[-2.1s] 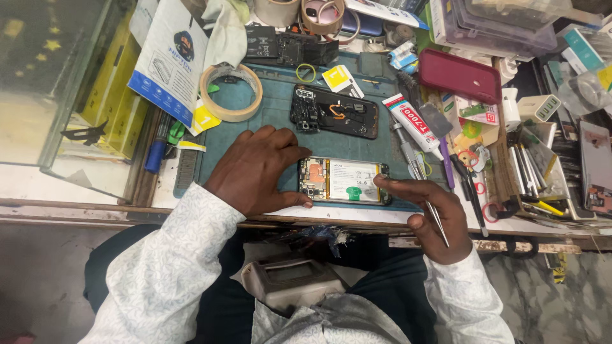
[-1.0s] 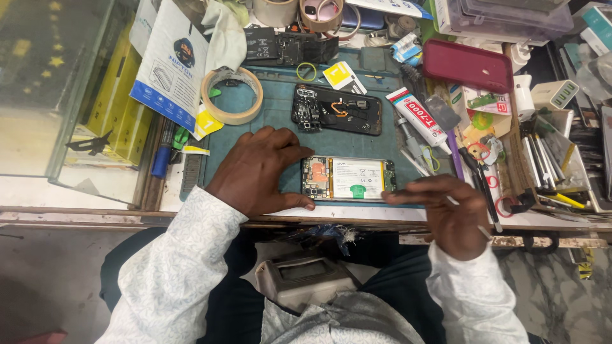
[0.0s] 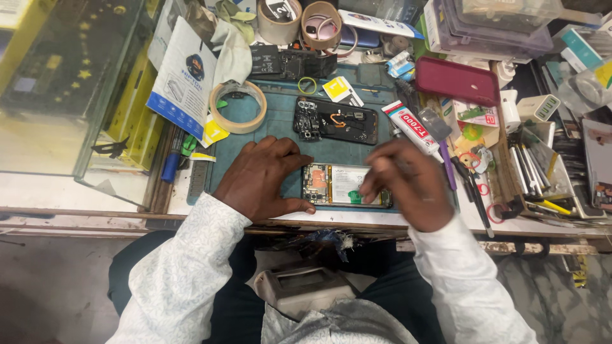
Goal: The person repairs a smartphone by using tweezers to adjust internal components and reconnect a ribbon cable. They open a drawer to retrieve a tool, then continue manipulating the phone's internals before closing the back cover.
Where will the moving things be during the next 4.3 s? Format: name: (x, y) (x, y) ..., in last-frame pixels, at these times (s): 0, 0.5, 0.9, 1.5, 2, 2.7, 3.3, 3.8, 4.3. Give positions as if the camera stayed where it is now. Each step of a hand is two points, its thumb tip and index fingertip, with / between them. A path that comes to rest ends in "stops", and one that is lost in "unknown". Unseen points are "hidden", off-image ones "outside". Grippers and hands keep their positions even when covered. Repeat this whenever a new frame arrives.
opened smartphone with exposed battery: (347, 185) (347, 185) (345, 187) (344, 186) (345, 186) (342, 188) (342, 185) (338, 185) (335, 190)
silver metal tweezers: (406, 177) (346, 167) (345, 165) (341, 172) (345, 171) (345, 175) (346, 173) (336, 173) (329, 179)
left hand: (308, 217)/(308, 161) (310, 217)/(311, 162) (309, 219)/(309, 164) (306, 218)/(307, 164) (310, 216)/(312, 157) (305, 175)/(285, 103) (317, 193)/(309, 114) (310, 205)/(312, 120) (305, 209)/(307, 125)
right hand: (381, 164)/(369, 164) (329, 183)/(335, 175) (329, 184)/(333, 174) (338, 181)/(332, 171) (337, 179)/(335, 173) (331, 172)/(332, 171) (329, 174)/(332, 173) (325, 181)/(328, 173) (331, 183)/(324, 173)

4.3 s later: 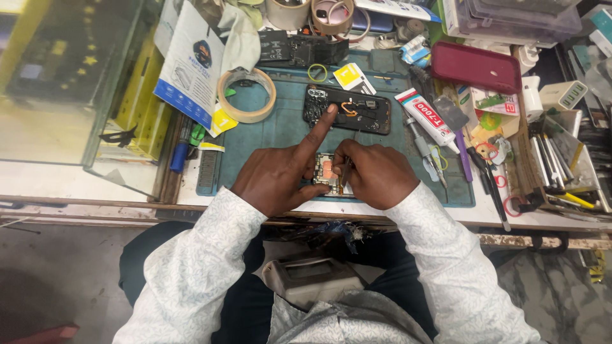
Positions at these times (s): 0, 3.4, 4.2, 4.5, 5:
opened smartphone with exposed battery: (352, 176) (321, 195) (342, 143) (332, 135) (338, 133)
silver metal tweezers: (346, 164) hidden hidden (340, 130) (349, 121)
worn white wooden drawer: (341, 222) hidden (316, 193) (320, 186) (334, 204)
left hand: (321, 195)/(325, 108) (324, 220)/(323, 201) (349, 226)/(346, 190) (339, 237)/(334, 204) (323, 265)/(324, 248)

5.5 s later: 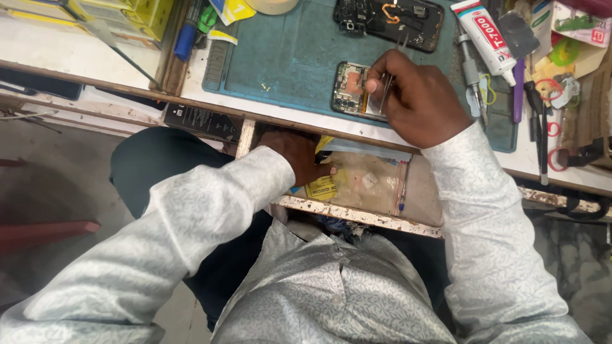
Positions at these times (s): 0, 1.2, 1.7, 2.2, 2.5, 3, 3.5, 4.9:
opened smartphone with exposed battery: (375, 93) (364, 95) (364, 95) (364, 95) (364, 95) (364, 95) (364, 107) (360, 108)
silver metal tweezers: (393, 75) (376, 211) (378, 158) (387, 100) (403, 96) (399, 108) (398, 108) (409, 117)
worn white wooden drawer: (346, 183) (355, 170) (331, 145) (306, 156) stops
left hand: (331, 171)/(305, 158) (312, 163)/(319, 148) (44, 147)/outside outside outside outside (266, 151)/(278, 112) (317, 135)/(322, 60)
right hand: (369, 82)/(379, 79) (344, 220)/(353, 210) (345, 150)/(355, 158) (349, 109)/(353, 96) (367, 94)/(368, 84) (355, 132)/(367, 109) (363, 140)/(377, 123) (370, 137)/(380, 127)

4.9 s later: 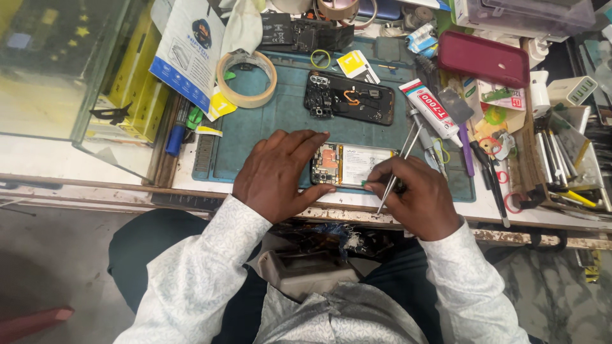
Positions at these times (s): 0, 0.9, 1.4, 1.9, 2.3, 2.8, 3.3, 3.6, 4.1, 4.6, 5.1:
silver metal tweezers: (399, 168) (363, 170) (362, 167) (359, 168) (375, 166) (405, 160) (395, 163) (380, 159) (370, 148) (383, 151) (376, 147)
right hand: (370, 188)/(378, 179) (348, 187)/(349, 177) (357, 180)/(348, 175) (352, 180)/(348, 174) (349, 186)/(352, 171) (372, 180)/(378, 165) (364, 184)/(379, 177) (356, 179)/(349, 156) (363, 168)/(349, 152) (363, 169)/(362, 159) (349, 167)/(365, 158)

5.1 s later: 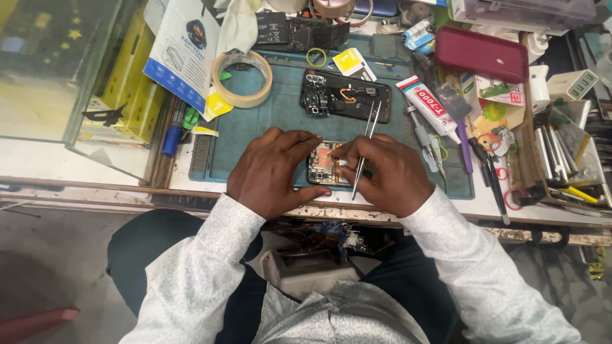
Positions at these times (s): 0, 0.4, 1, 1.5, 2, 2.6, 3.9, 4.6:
opened smartphone with exposed battery: (351, 164) (352, 165) (355, 160) (359, 159) (361, 160) (363, 161) (351, 152) (342, 160)
silver metal tweezers: (365, 150) (360, 149) (349, 154) (358, 150) (401, 157) (415, 162) (405, 156) (392, 169)
left hand: (324, 196)/(316, 141) (324, 195)/(318, 140) (323, 191)/(319, 138) (328, 192)/(323, 137) (329, 189)/(323, 131) (330, 185)/(326, 129) (349, 212)/(341, 172) (329, 173)/(336, 155)
right hand: (339, 170)/(355, 162) (337, 173)/(356, 164) (346, 173)/(343, 168) (354, 169)/(351, 165) (364, 170)/(389, 170) (381, 193)/(397, 174) (374, 166)/(382, 153) (361, 180)/(364, 163)

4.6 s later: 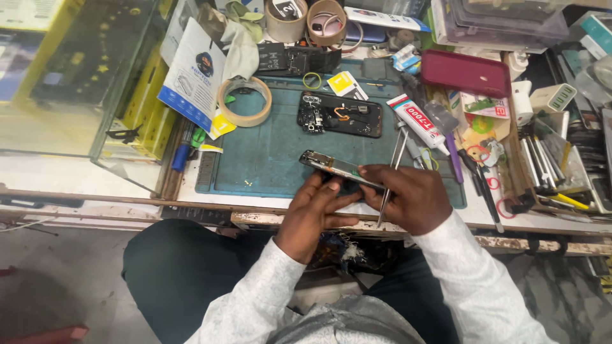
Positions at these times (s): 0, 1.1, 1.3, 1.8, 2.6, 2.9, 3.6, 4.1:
opened smartphone with exposed battery: (344, 171) (348, 180) (350, 179) (359, 177) (368, 178) (366, 175) (371, 176) (372, 176)
silver metal tweezers: (392, 178) (386, 186) (388, 188) (401, 192) (405, 192) (402, 186) (403, 191) (403, 192)
left hand: (331, 184)/(339, 168) (340, 196)/(350, 184) (343, 198)/(351, 181) (346, 195)/(357, 184) (354, 194)/(366, 186) (355, 192)/(366, 184) (360, 193)/(370, 183) (360, 195)/(371, 183)
right hand: (363, 190)/(365, 173) (356, 213)/(363, 187) (358, 214)/(366, 188) (367, 212)/(376, 185) (367, 220)/(379, 186) (364, 220)/(369, 173) (369, 217)/(368, 178) (372, 217)/(368, 179)

